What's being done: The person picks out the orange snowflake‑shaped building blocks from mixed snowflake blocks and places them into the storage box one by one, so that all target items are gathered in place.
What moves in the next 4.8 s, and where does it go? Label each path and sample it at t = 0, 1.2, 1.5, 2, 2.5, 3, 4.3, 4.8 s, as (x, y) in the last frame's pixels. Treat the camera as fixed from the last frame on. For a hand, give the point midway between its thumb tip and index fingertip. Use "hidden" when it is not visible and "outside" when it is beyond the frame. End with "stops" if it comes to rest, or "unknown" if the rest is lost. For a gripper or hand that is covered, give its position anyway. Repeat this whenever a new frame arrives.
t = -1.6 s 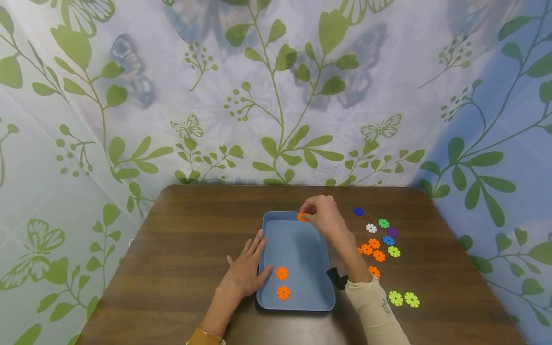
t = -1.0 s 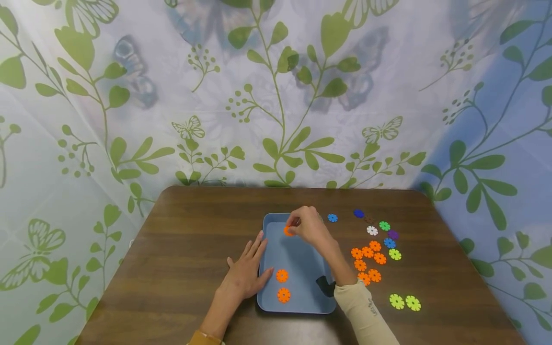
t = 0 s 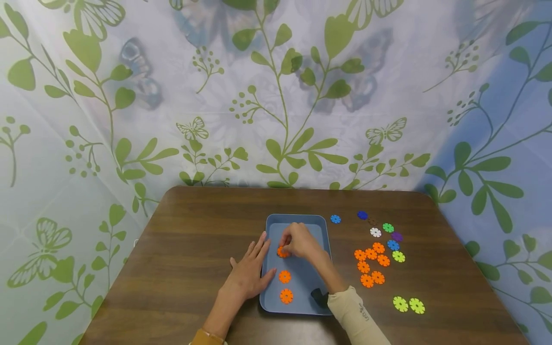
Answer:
right hand: (286, 250) (286, 257) (286, 257) (286, 257) (286, 248) (290, 236) (344, 226) (359, 234)

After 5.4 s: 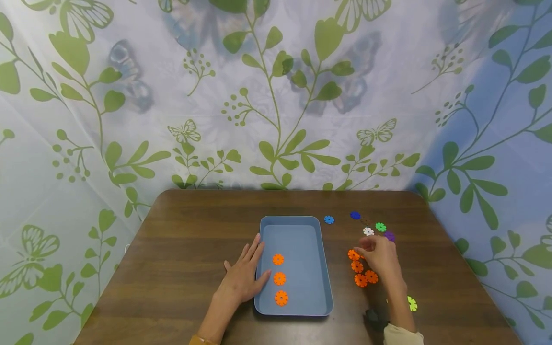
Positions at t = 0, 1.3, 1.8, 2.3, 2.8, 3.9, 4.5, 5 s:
orange snowflake block: (357, 266) (357, 266) (359, 275) stops
right hand: (363, 249) (361, 262) (360, 267) (356, 270) (357, 274) (359, 275) (358, 278) (357, 279)

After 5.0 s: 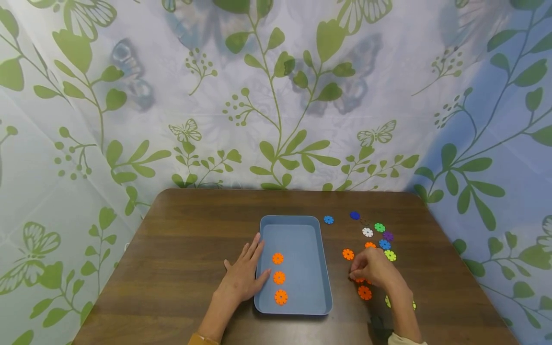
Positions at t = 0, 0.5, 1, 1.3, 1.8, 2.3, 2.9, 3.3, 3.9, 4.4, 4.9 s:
orange snowflake block: (359, 278) (353, 264) (343, 244) (334, 234) (312, 222) (296, 224) (283, 227) (279, 234) (278, 242) stops
right hand: (356, 278) (354, 265) (347, 243) (337, 233) (315, 221) (298, 221) (285, 225) (282, 231) (280, 240) stops

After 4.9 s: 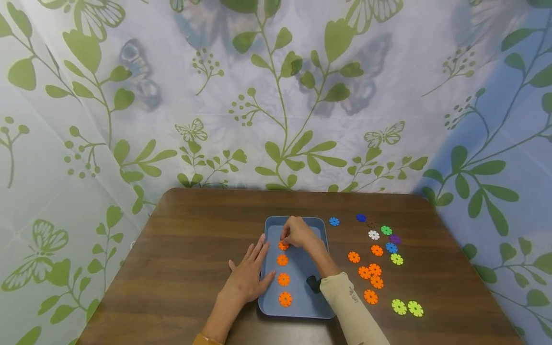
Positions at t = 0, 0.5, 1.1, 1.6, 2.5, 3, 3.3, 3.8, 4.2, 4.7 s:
right hand: (286, 243) (287, 243) (296, 231) (327, 222) (355, 248) (359, 257) stops

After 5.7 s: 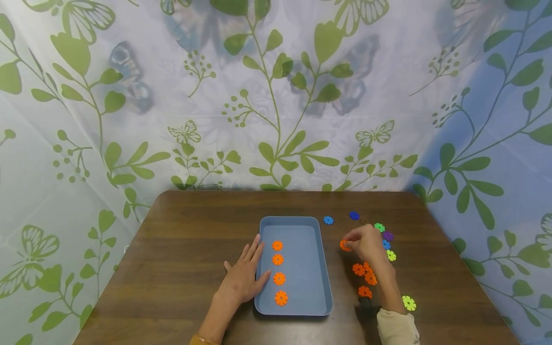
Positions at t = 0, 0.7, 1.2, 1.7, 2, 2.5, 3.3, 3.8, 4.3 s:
orange snowflake block: (345, 245) (336, 227) (324, 217) (307, 217) (298, 218) (286, 224) (279, 232) stops
right hand: (350, 244) (341, 224) (328, 216) (313, 215) (303, 218) (292, 223) (285, 230) stops

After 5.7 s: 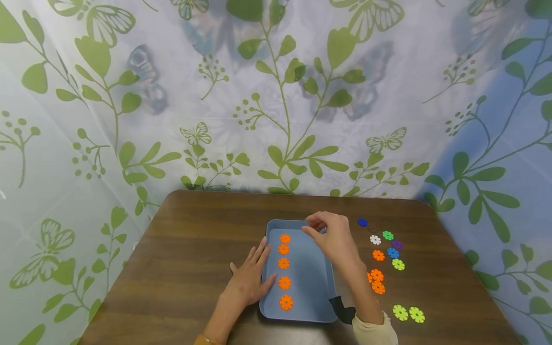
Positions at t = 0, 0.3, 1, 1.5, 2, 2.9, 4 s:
orange snowflake block: (372, 301) (372, 301) (372, 301) (372, 301) (370, 301) (366, 303) (352, 270)
right hand: (308, 228) (332, 237) (368, 278) (377, 302) (379, 307) (377, 305) (359, 272)

